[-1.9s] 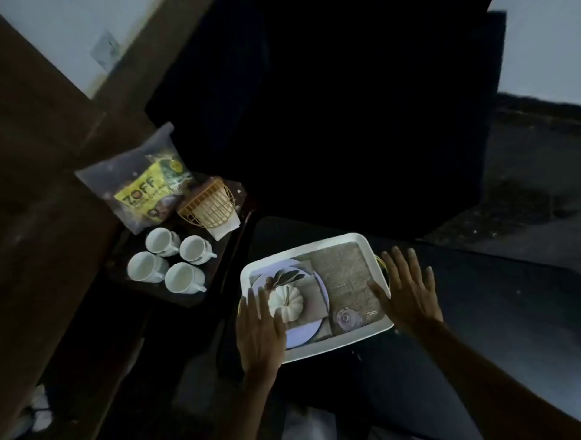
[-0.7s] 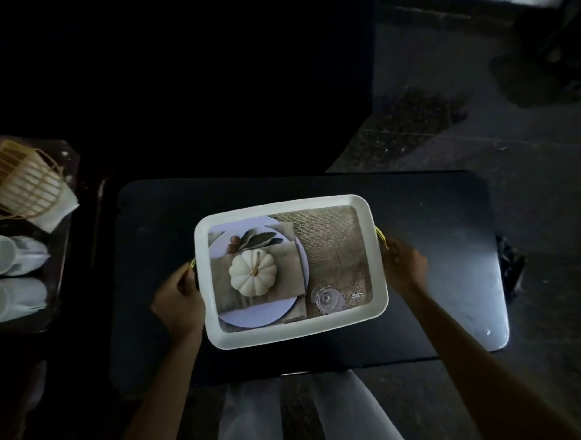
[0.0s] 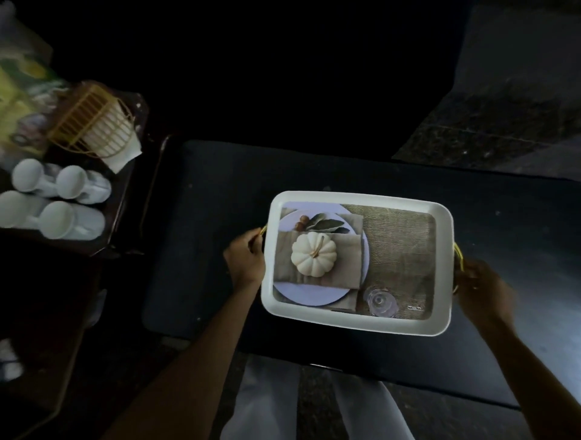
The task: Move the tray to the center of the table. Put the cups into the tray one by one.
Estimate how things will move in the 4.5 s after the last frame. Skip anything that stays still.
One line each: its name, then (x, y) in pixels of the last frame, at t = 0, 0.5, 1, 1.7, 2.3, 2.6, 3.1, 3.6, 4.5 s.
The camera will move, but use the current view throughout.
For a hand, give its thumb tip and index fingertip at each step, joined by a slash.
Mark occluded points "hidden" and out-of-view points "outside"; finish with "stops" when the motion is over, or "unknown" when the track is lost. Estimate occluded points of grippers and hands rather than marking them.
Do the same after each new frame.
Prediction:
white tray with gold handles: (358, 262) (380, 258) stops
large white cup: (71, 221) (71, 221) (71, 221) (78, 226) (239, 289) (285, 292) (288, 290) (285, 290) (280, 291)
left hand: (256, 238)/(260, 229) (148, 268)/(150, 254) (31, 256)/(34, 246) (34, 245)/(47, 235) (210, 289)/(215, 278) (261, 292)/(266, 282) (266, 290)/(270, 280) (114, 273)/(120, 262) (42, 202)/(52, 189)
right hand: (460, 274)/(451, 272) (387, 277)/(383, 265) (108, 247)/(111, 234) (95, 240)/(96, 239) (261, 302)/(256, 291) (307, 303)/(302, 293) (309, 301)/(305, 291) (218, 278)/(217, 261) (96, 194)/(102, 185)

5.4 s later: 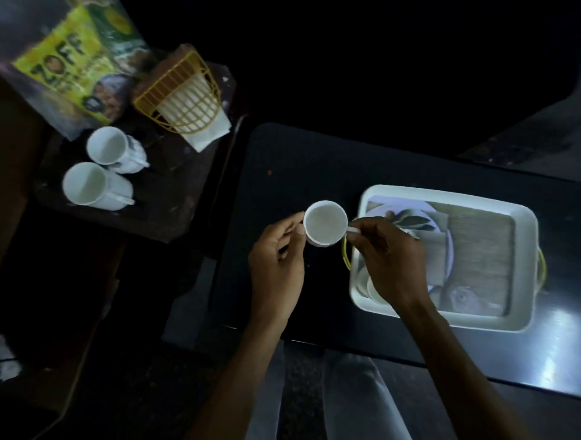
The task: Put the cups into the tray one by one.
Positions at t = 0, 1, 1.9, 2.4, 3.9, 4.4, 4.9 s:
small white patterned cup: (325, 223) (381, 243) stops
large white cup: (95, 187) (95, 187) (95, 187) (95, 187) (429, 256) (445, 286) (430, 293)
left hand: (300, 226)/(304, 213) (366, 243)/(365, 235) (92, 239)/(86, 218) (49, 185)/(59, 177) (397, 264)/(405, 253) (427, 263)/(438, 259) (389, 271)/(399, 265)
right hand: (349, 234)/(348, 227) (402, 249)/(400, 245) (208, 218)/(204, 201) (129, 210)/(129, 191) (448, 269)/(450, 264) (472, 297)/(473, 295) (452, 302)/(453, 302)

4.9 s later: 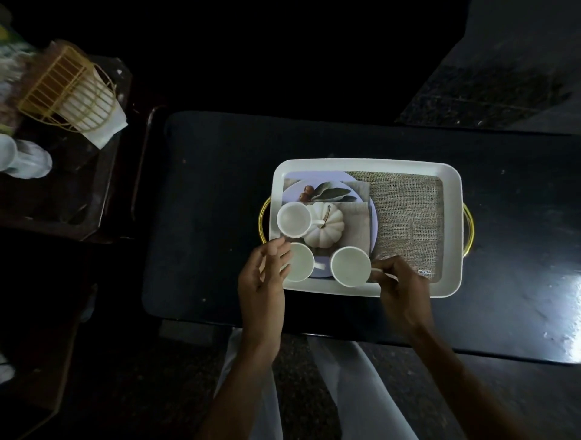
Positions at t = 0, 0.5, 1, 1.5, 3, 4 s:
small white patterned cup: (23, 157) (23, 157) (23, 157) (23, 157) (239, 210) (352, 220)
left hand: (273, 247)/(287, 239) (220, 245)/(239, 235) (43, 231)/(45, 211) outside (191, 207)/(216, 204) (264, 219)/(280, 212)
right hand: (372, 273)/(373, 273) (378, 282)/(376, 265) (185, 245)/(204, 197) (40, 192)/(46, 162) (265, 215)/(259, 214) (373, 226)/(373, 224)

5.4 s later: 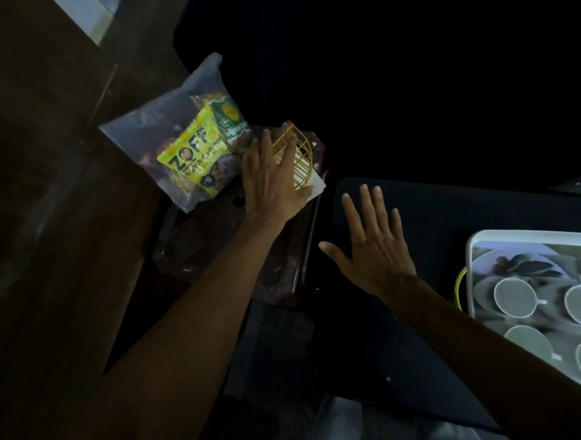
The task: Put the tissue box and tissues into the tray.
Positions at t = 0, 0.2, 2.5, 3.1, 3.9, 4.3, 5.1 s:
gold wire tissue holder: (289, 158) (289, 155) outside outside outside stops
white folded tissues: (309, 181) (309, 181) (309, 181) (309, 181) (309, 181) (309, 181) (310, 214)
left hand: (313, 186)/(291, 132) (307, 182)/(286, 130) outside outside (375, 245)/(347, 213) (308, 214)/(295, 195) (297, 222)/(292, 220)
right hand: (324, 240)/(352, 193) (327, 238)/(356, 195) outside outside (405, 258)/(421, 211) (311, 207)/(332, 173) (330, 226)/(327, 225)

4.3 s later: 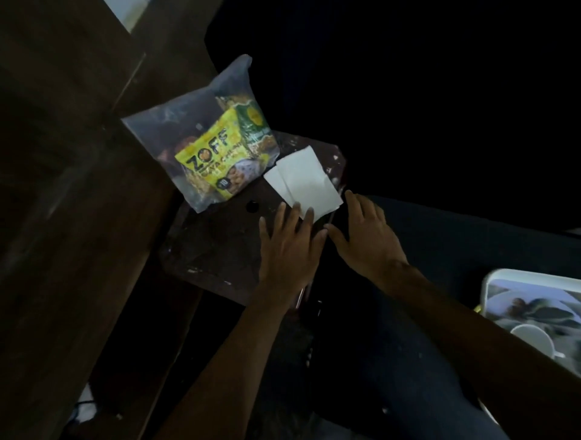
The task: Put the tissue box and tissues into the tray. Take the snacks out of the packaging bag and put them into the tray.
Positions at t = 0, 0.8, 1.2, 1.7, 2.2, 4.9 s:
white folded tissues: (304, 183) (325, 231) (373, 275) (552, 340) outside hidden
left hand: (322, 230)/(310, 208) (310, 238)/(304, 234) (362, 268)/(369, 263) (556, 320)/(535, 284) outside unknown
right hand: (326, 224)/(351, 191) (344, 247)/(340, 245) (405, 295)/(401, 297) outside outside unknown

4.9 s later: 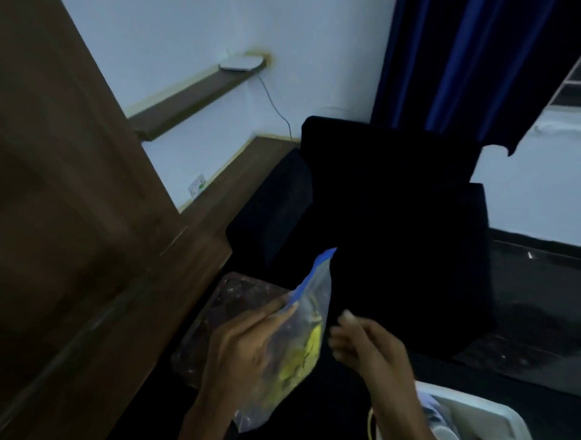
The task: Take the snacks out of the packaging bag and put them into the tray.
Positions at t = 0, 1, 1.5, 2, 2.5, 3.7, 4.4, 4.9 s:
clear zip bag of snacks: (286, 345) outside outside (404, 434) outside outside outside outside
left hand: (266, 315)/(290, 298) outside outside outside (507, 439)/outside outside outside outside
right hand: (343, 317)/(333, 329) outside outside outside outside outside outside outside

